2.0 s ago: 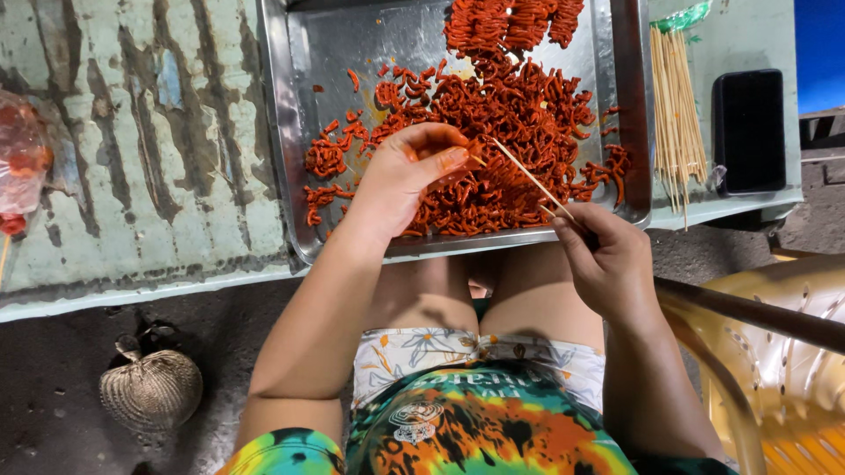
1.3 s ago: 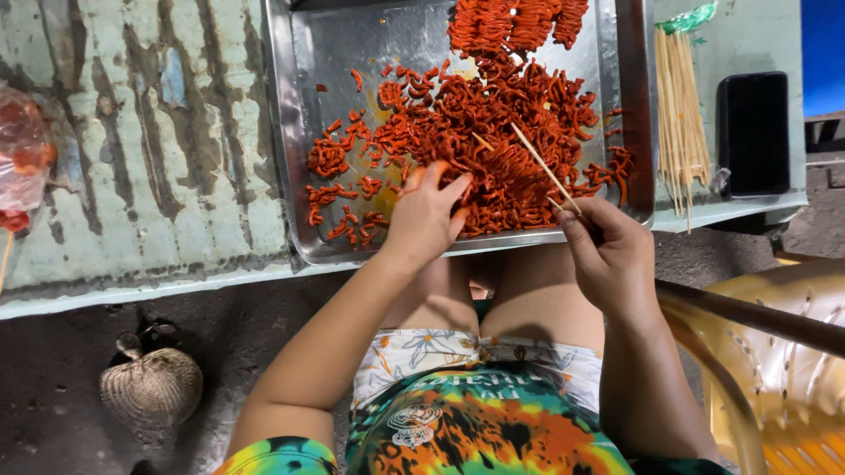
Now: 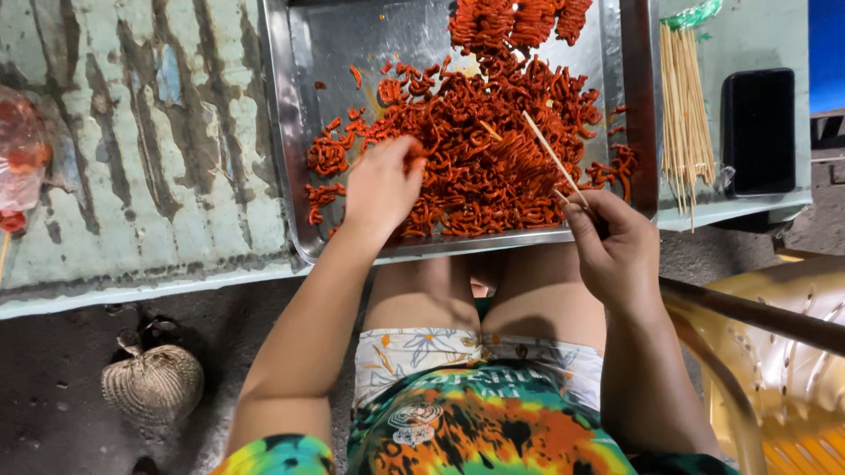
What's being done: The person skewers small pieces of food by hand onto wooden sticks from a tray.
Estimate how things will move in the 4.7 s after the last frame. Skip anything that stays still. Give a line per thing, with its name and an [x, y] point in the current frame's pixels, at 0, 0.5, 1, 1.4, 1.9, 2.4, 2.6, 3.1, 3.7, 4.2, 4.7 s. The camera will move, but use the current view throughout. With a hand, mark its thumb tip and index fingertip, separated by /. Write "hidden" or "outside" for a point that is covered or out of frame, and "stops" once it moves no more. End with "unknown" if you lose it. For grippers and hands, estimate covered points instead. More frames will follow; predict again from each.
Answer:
wooden skewer loaded with red strips: [523, 161] [530, 157] [520, 158] [496, 171] [481, 187] [488, 186] [488, 185] [492, 190] [493, 181] [491, 184] [494, 177]
thin wooden skewer: [556, 160] [563, 154] [557, 159] [528, 171] [511, 190] [517, 186] [517, 183] [520, 189] [527, 180] [521, 184] [534, 175]
long red marinated strip: hidden [407, 134] [405, 111] [424, 133] [429, 135] [420, 136] [423, 135] [430, 149] [438, 149] [439, 151] [460, 156]
left hand: [420, 163]/[414, 157] [413, 134]/[408, 124] [406, 127]/[400, 99] [403, 142]/[406, 122] [413, 146]/[401, 119] [422, 148]/[404, 117] [427, 150]/[411, 115] [432, 159]/[421, 126] [422, 150]/[422, 135] [437, 161]/[433, 142] [445, 179]/[448, 147]
right hand: [568, 208]/[568, 204] [572, 207]/[572, 198] [570, 207]/[569, 202] [553, 218]/[551, 203] [542, 230]/[539, 216] [549, 225]/[548, 211] stops

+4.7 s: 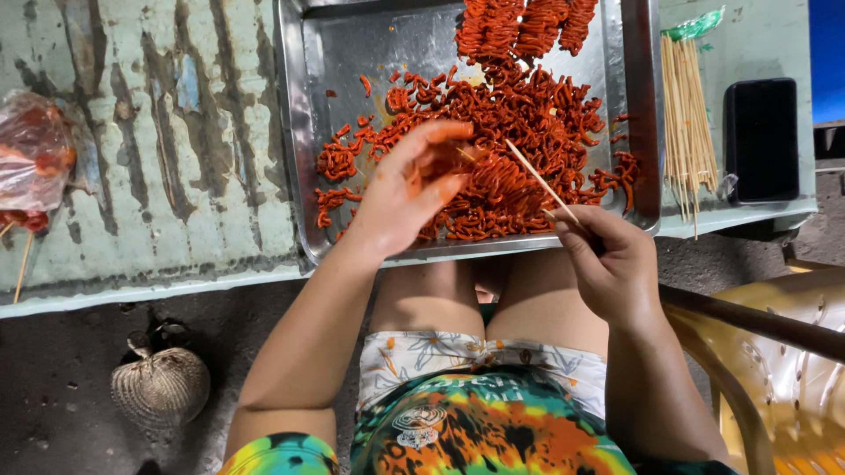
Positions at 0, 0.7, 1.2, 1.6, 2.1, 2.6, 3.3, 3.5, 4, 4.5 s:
wooden skewer loaded with red strips: [502, 182] [488, 182] [486, 181] [485, 180] [486, 181] [489, 180] [485, 180] stops
thin wooden skewer: [543, 181] [531, 185] stops
long red marinated strip: [469, 161] [439, 148] [441, 148] [445, 151] [452, 157] [466, 159] [434, 148] [439, 152] [443, 152] [453, 157]
left hand: [453, 184]/[457, 152] [425, 149]/[416, 125] [429, 150]/[419, 130] [426, 151]/[421, 131] [437, 158]/[438, 145] [459, 165]/[460, 144] [417, 143]/[402, 119] [426, 149]/[412, 123] [424, 148]/[421, 130] [439, 158]/[440, 142]

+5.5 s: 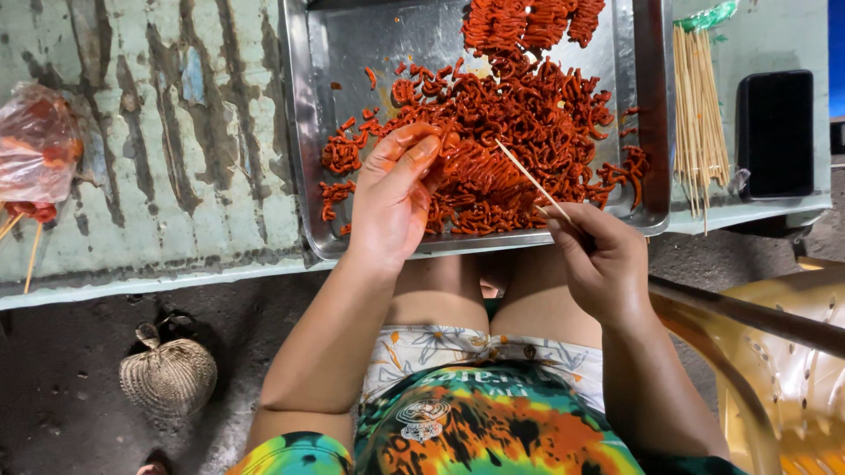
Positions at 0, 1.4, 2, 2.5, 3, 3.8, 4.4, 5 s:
wooden skewer loaded with red strips: [486, 173] [489, 169] [501, 150] [485, 132] [482, 55] [485, 19] stops
thin wooden skewer: [535, 182] [533, 172] [547, 147] [582, 144] [607, 195] [675, 222] [617, 178] [568, 176]
left hand: [423, 148]/[425, 132] [484, 167]/[476, 144] [477, 155]/[481, 125] [485, 135]/[485, 113] [492, 22]/[496, 18] [552, 165]/[562, 100] [471, 146]/[499, 106] [411, 188]/[412, 174]
right hand: [554, 225]/[552, 214] [549, 218]/[546, 207] [537, 206]/[527, 220] [558, 198]/[538, 191] [622, 247]/[614, 234] [620, 245]/[616, 227] [589, 233]/[574, 214] [581, 238]/[572, 213]

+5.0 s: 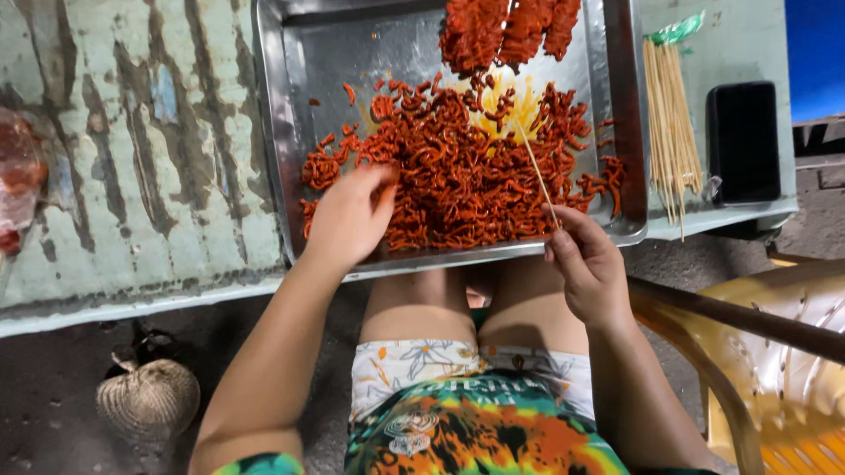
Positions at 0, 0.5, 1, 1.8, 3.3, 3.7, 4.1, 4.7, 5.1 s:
thin wooden skewer: [540, 177] [518, 180] [478, 193] [469, 200] [452, 208] [527, 173] [536, 172] [589, 152] [564, 152]
short red marinated strip: hidden [392, 146] [419, 159] [421, 168] [469, 220] [540, 191] [548, 189] [598, 178] [575, 179]
left hand: [390, 196]/[389, 183] [396, 149]/[392, 136] [404, 165]/[407, 149] [412, 174]/[405, 150] [460, 216]/[464, 204] [414, 209]/[400, 162] [456, 190]/[449, 130] [449, 182]/[472, 130] [387, 195]/[385, 176]
right hand: [556, 236]/[547, 212] [547, 238]/[540, 210] [537, 243]/[522, 215] [533, 246]/[519, 219] [497, 246]/[494, 235] [550, 220]/[543, 212] [560, 220]/[554, 212] [605, 214]/[596, 202] [590, 214]/[582, 198]

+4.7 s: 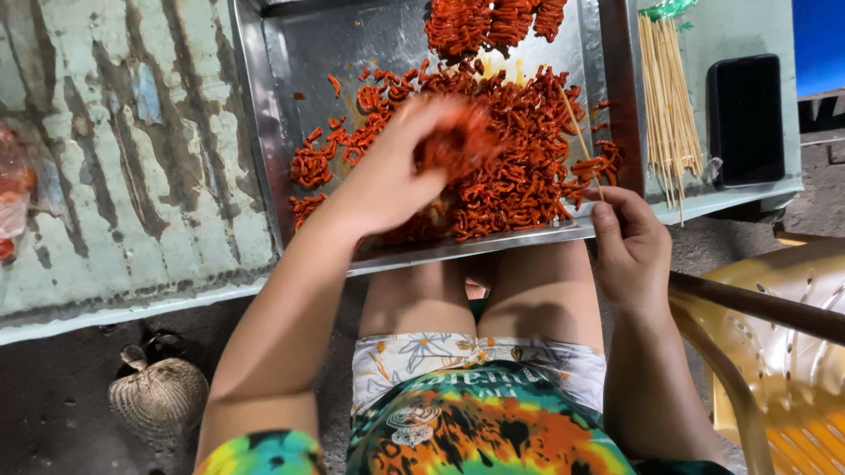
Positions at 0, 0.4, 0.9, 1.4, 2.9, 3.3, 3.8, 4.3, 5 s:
thin wooden skewer: [581, 141] [555, 142] [551, 150] [528, 162] [479, 187] [480, 189] [481, 188] [478, 183] [451, 183]
short red marinated strip: [590, 168] [566, 169] [563, 174] [545, 186] [506, 207] [506, 208] [509, 207] [500, 202] hidden
curly red marinated strip: hidden hidden hidden [464, 127] [425, 142] [435, 151] [443, 156] [467, 175] [466, 195]
left hand: [435, 176]/[456, 122] [377, 190]/[374, 171] [467, 134]/[468, 122] [460, 125]/[461, 116] [419, 152]/[420, 124] [422, 152]/[422, 129] [423, 158]/[426, 142] [457, 175]/[461, 160] [460, 192]/[457, 170]
right hand: [598, 205]/[590, 193] [582, 205]/[574, 189] [580, 211]/[573, 194] [567, 220]/[560, 203] [540, 238]/[533, 218] [538, 239]/[530, 218] [540, 237]/[534, 216] [532, 235]/[523, 214] [494, 225]/[489, 219]

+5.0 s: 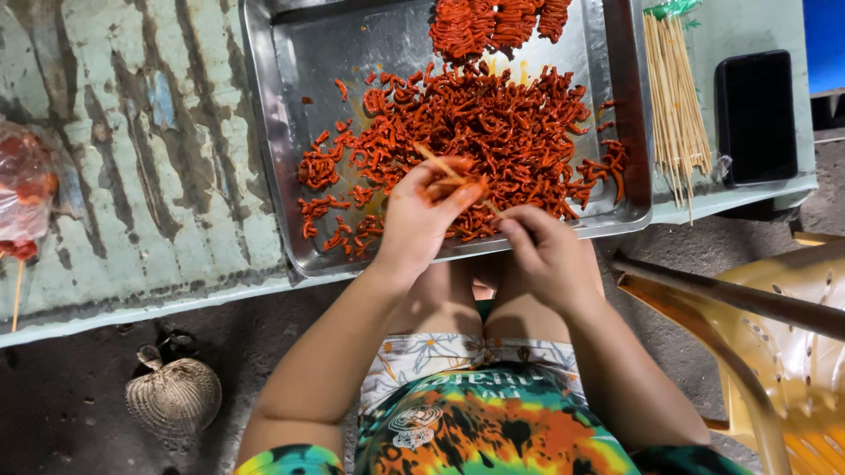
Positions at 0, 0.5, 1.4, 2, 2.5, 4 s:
thin wooden skewer: [459, 181] [533, 145] [588, 132] [550, 145] [554, 151] [527, 162]
curly red marinated strip: [475, 193] [543, 160] [596, 155] [561, 163] [564, 168] [541, 177]
left hand: [469, 190]/[465, 168] [454, 161]/[436, 116] [480, 146]/[509, 122] [410, 177]/[395, 159] [436, 147]/[439, 136] [422, 127]/[425, 112]
right hand: [503, 223]/[498, 218] [558, 190]/[550, 175] [611, 189]/[605, 174] [581, 205]/[574, 191] [589, 210]/[581, 198] [572, 219]/[565, 201]

